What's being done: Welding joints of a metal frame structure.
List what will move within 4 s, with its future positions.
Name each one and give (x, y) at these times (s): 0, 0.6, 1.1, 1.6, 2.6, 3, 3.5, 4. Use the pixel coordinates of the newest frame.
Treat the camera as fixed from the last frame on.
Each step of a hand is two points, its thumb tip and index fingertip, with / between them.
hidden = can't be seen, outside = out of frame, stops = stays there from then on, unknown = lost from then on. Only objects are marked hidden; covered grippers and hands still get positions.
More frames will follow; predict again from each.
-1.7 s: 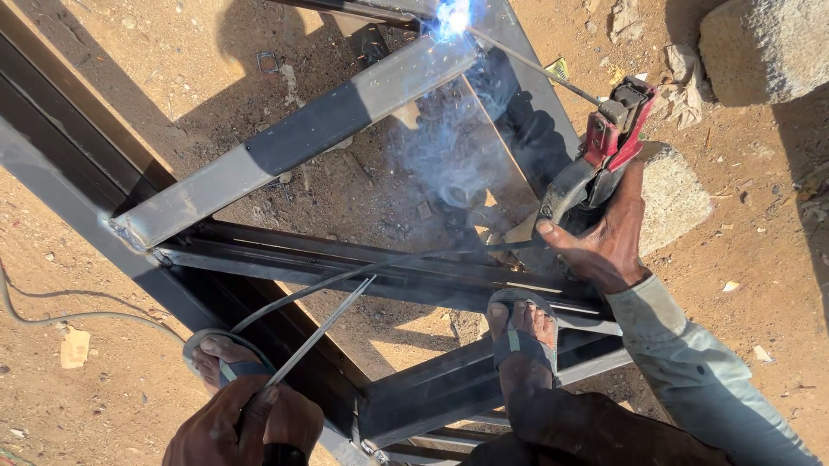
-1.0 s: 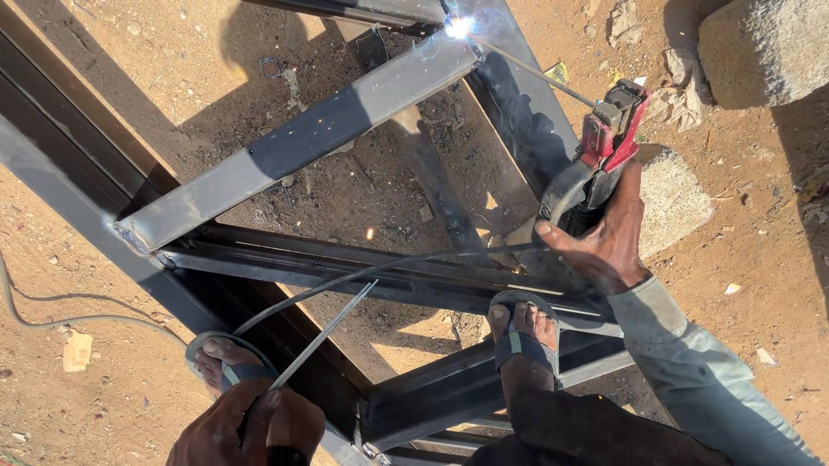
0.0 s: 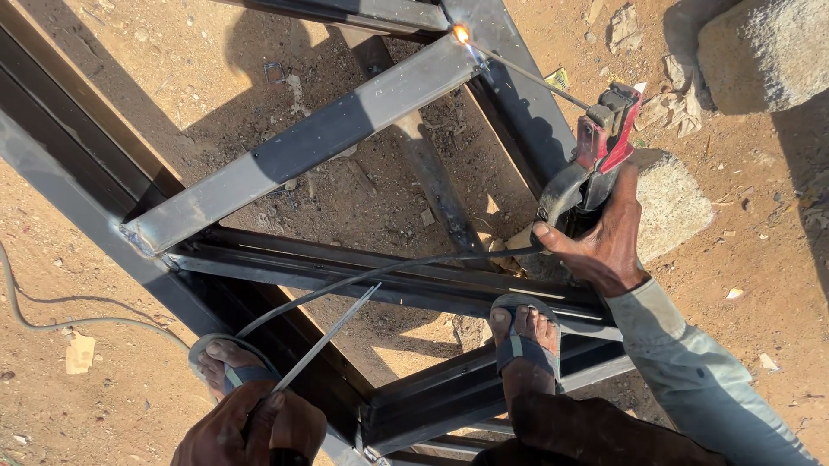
right hand: (536, 228)/(590, 169) (533, 227)/(586, 157) (532, 226)/(585, 161) (533, 225)/(584, 162) (530, 222)/(583, 160) (529, 222)/(583, 153) stops

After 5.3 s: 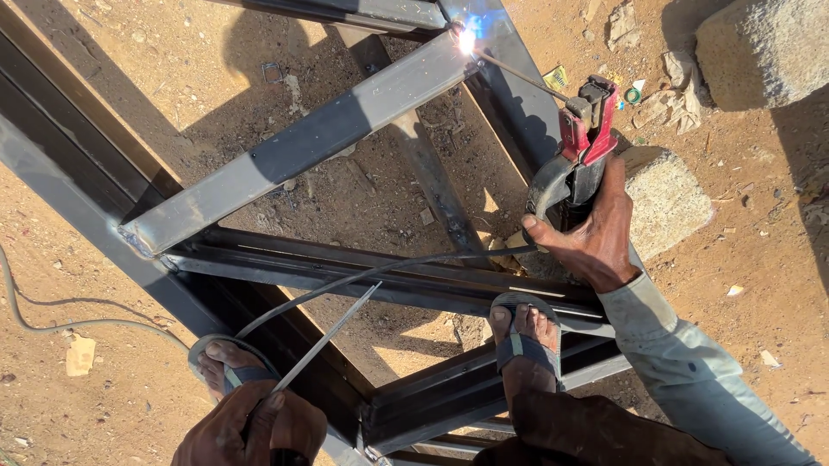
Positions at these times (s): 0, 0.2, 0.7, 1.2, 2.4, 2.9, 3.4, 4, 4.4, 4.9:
red and black electrode holder: (582, 151) (581, 152) (581, 150) (599, 155) (580, 151) (578, 151) stops

